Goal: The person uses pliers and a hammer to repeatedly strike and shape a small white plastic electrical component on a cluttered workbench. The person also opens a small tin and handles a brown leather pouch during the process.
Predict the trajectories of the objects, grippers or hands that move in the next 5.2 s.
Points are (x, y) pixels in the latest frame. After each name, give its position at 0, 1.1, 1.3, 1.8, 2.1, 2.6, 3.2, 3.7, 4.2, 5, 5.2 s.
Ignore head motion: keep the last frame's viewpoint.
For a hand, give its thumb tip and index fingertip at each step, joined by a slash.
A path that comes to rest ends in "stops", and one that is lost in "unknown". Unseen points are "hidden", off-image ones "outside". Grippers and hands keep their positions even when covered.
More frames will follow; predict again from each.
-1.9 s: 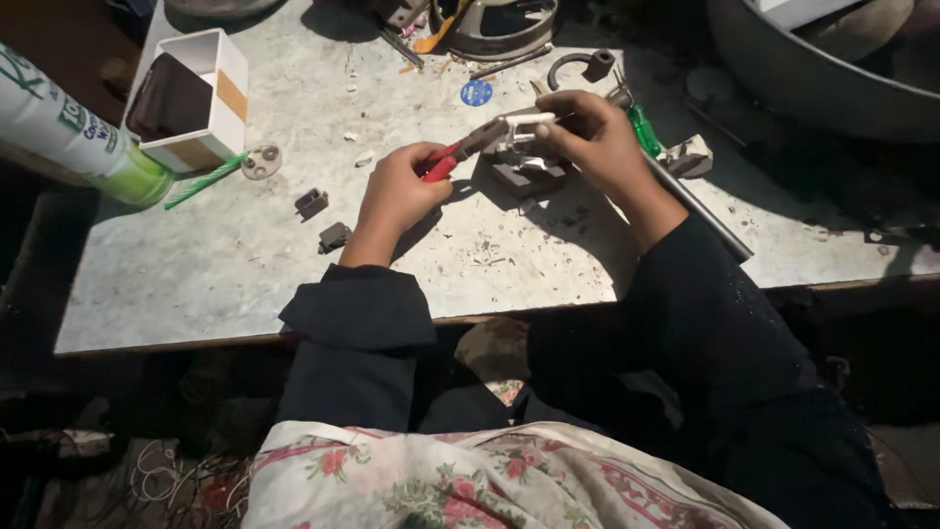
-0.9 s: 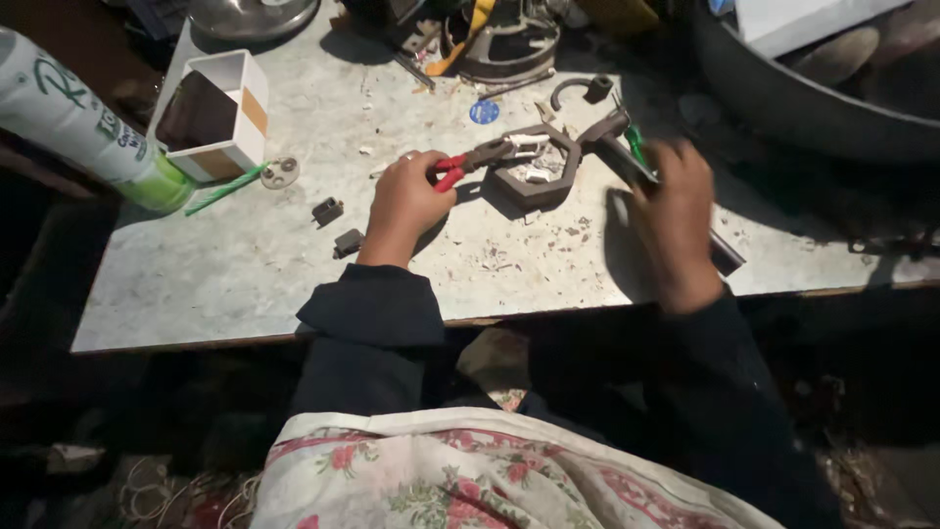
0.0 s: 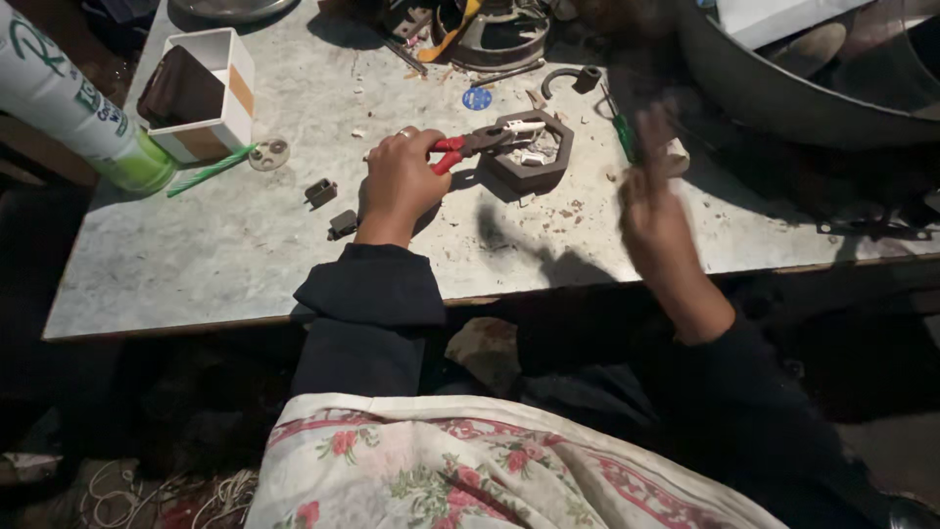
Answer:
red-handled pliers: (464, 145) (462, 144) (462, 145) (459, 127) (453, 120) (463, 138) (455, 145) (411, 171) stops
metal-handled hammer: (646, 125) (571, 150) (614, 131) (618, 163) (649, 169) stops
white plastic electrical component: (524, 134) (511, 128) (512, 128) (510, 130) (510, 130) (555, 84) (529, 101) (533, 102) (533, 95) (514, 105) (512, 105)
left hand: (453, 160)/(444, 143) (442, 161)/(438, 148) (442, 160)/(436, 148) (453, 152)/(438, 131) (453, 148)/(434, 126) (464, 162)/(441, 139) (496, 137)/(481, 110) (518, 112)/(518, 102) (516, 105)/(507, 86) (511, 116)/(512, 98) (512, 115)/(516, 97)
right hand: (609, 186)/(618, 131) (584, 213)/(585, 150) (622, 194)/(630, 125) (628, 175)/(625, 148) (540, 131)/(502, 108) (560, 98)/(552, 72) (534, 108)/(533, 101) (535, 111)/(535, 94) (545, 104)/(543, 74) (524, 117)/(524, 86) (525, 111)/(525, 97)

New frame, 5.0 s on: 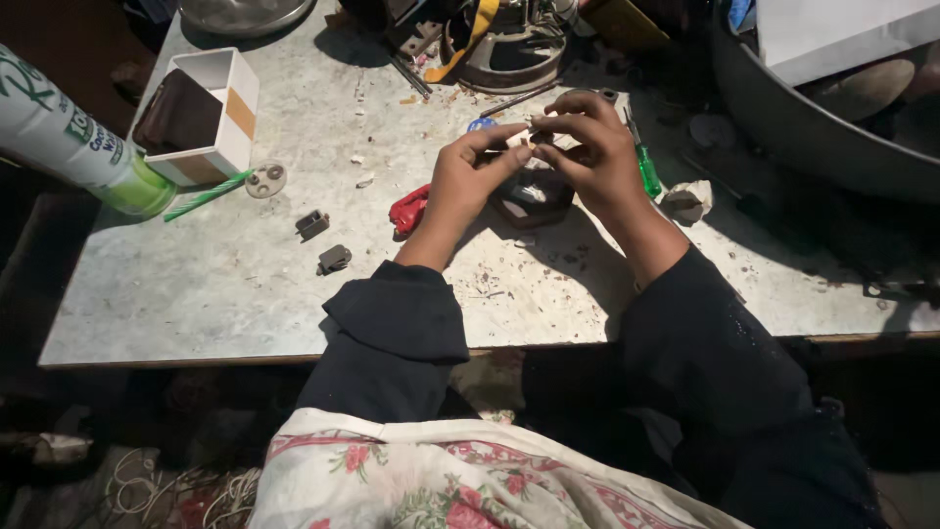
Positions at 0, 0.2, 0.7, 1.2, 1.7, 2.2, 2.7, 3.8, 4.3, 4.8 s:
white plastic electrical component: (526, 140) (524, 139) (522, 142) (524, 137) (520, 135) (518, 133) (516, 135) (521, 131) (515, 138) (422, 122)
left hand: (523, 150)/(525, 130) (524, 150)/(529, 129) (524, 151)/(530, 134) (523, 145)/(528, 138) (522, 144)/(525, 118) (525, 143)/(530, 122) (522, 145)/(524, 121) (516, 132)/(527, 115) (518, 132)/(523, 136) (393, 77)/(437, 87)
right hand: (537, 152)/(537, 120) (538, 147)/(538, 131) (538, 141)/(543, 140) (541, 133)/(544, 141) (532, 147)/(529, 125) (537, 139)/(537, 136) (529, 152)/(530, 139) (539, 136)/(540, 127) (525, 153)/(532, 129) (524, 163)/(533, 154)

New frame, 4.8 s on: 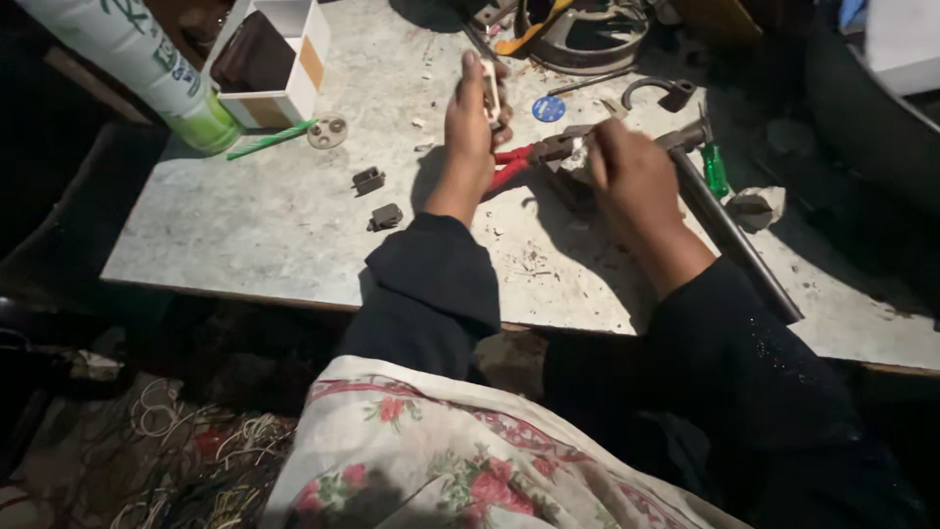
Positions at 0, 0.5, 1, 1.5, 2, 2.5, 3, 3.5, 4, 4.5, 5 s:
white plastic electrical component: (491, 91) (565, 119) (587, 120) (582, 109) hidden hidden hidden hidden hidden hidden hidden
brown cup-shaped pouch: hidden hidden hidden hidden hidden hidden hidden hidden hidden outside (637, 44)
left hand: (470, 41)/(511, 57) (555, 94)/(582, 77) (588, 127)/(590, 82) (578, 124)/(585, 80) (591, 134)/(596, 77) (584, 129)/(594, 111) (587, 121)/(587, 109) (582, 121)/(580, 112) (568, 104)/(569, 96) (567, 94)/(565, 85) (518, 75)/(517, 64)
right hand: (588, 146)/(598, 138) (584, 139)/(595, 130) (591, 150)/(609, 134) (603, 140)/(600, 123) (631, 115)/(621, 105) (613, 136)/(612, 122) (614, 133)/(615, 128) (598, 148)/(609, 126) (620, 118)/(632, 103) outside (580, 65)/(602, 8)

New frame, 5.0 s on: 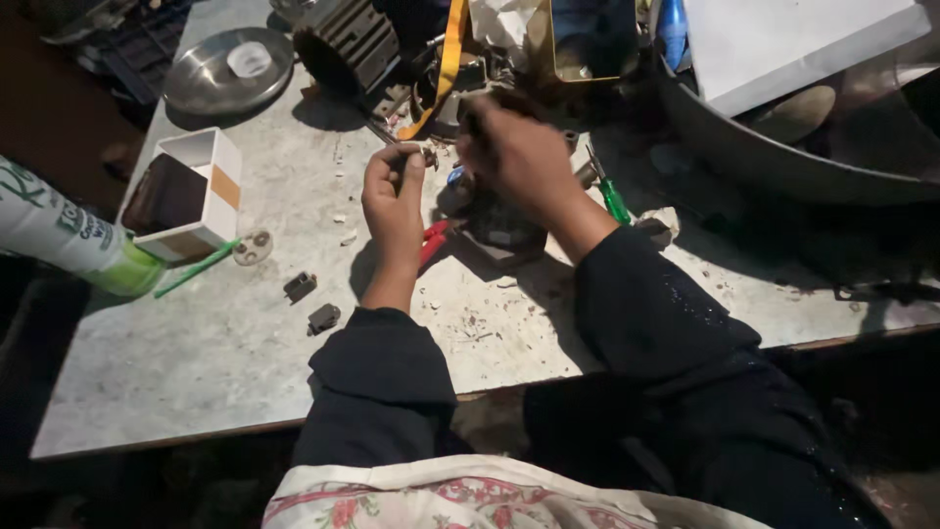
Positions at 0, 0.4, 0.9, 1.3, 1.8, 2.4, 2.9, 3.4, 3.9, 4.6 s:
square yellow tin: (593, 40) (583, 46) (575, 30) (449, 81) (396, 135) (399, 160) (410, 153) (407, 169) (407, 169) (376, 173)
brown cup-shaped pouch: (507, 115) (543, 136) stops
small dark switch part: (300, 287) (300, 287) (300, 287) (300, 287) (300, 287) (300, 287) (300, 287) (301, 266) (302, 246) hidden
left hand: (417, 157)/(414, 148) (433, 159)/(437, 141) (430, 153)/(433, 134) (407, 152)/(395, 143) (362, 138)/(351, 132) (351, 132)/(326, 126) (328, 118)/(318, 107) unknown
right hand: (468, 138)/(471, 90) (585, 67)/(596, 44) (593, 42)/(600, 31) (495, 137)/(491, 105) (453, 181)/(448, 156) (454, 194)/(448, 172) (458, 195)/(455, 173) (476, 203)/(466, 161) (478, 219)/(466, 188) (485, 205)/(479, 190)

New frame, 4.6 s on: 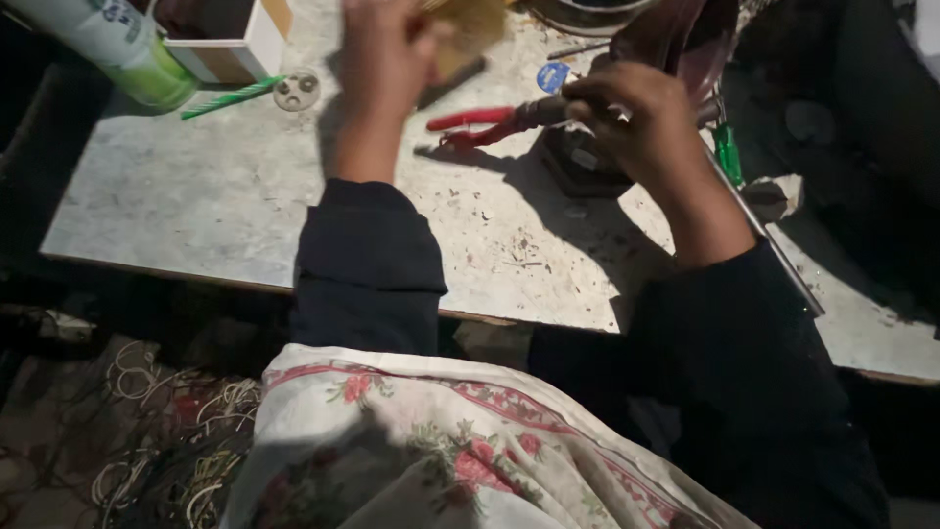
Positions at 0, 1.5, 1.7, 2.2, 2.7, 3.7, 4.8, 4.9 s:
white plastic electrical component: (562, 74) (562, 74) (571, 87) (545, 56) (584, 66) (563, 72) hidden hidden
square yellow tin: (458, 32) (394, 32) stops
left hand: (446, 28)/(429, 17) (559, 125)/(567, 99) (548, 111)/(561, 87) (545, 75)/(554, 40) (539, 50)/(571, 45) (543, 79)/(544, 43) (520, 64)/(514, 62) (511, 59)/(516, 62)
right hand: (570, 113)/(570, 92) (672, 123)/(664, 96) (603, 158)/(602, 133) (661, 107)/(655, 74) (610, 91)/(606, 52) (635, 117)/(624, 87) (715, 101)/(708, 90) (705, 101)/(699, 97)

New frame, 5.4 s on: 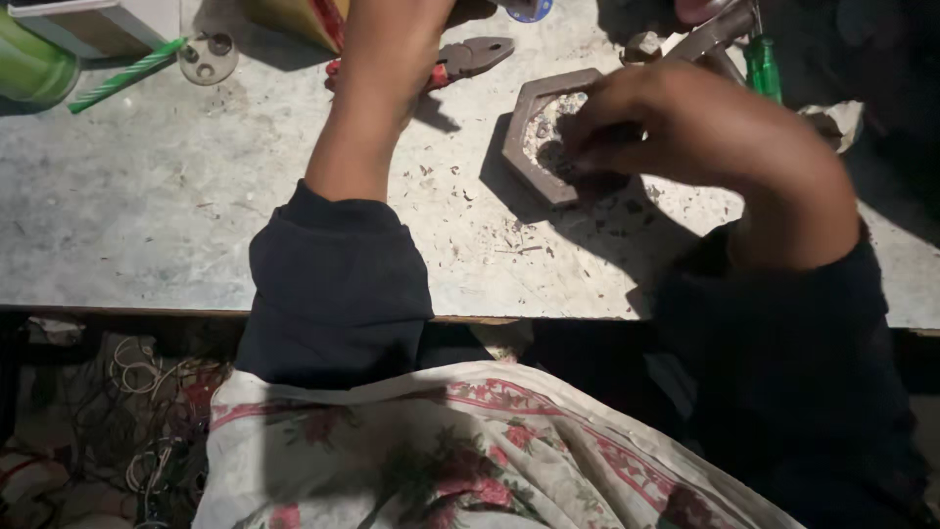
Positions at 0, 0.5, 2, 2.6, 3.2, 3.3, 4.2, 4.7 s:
white plastic electrical component: hidden outside (538, 125) stops
square yellow tin: (298, 21) (298, 21) outside outside outside outside outside outside

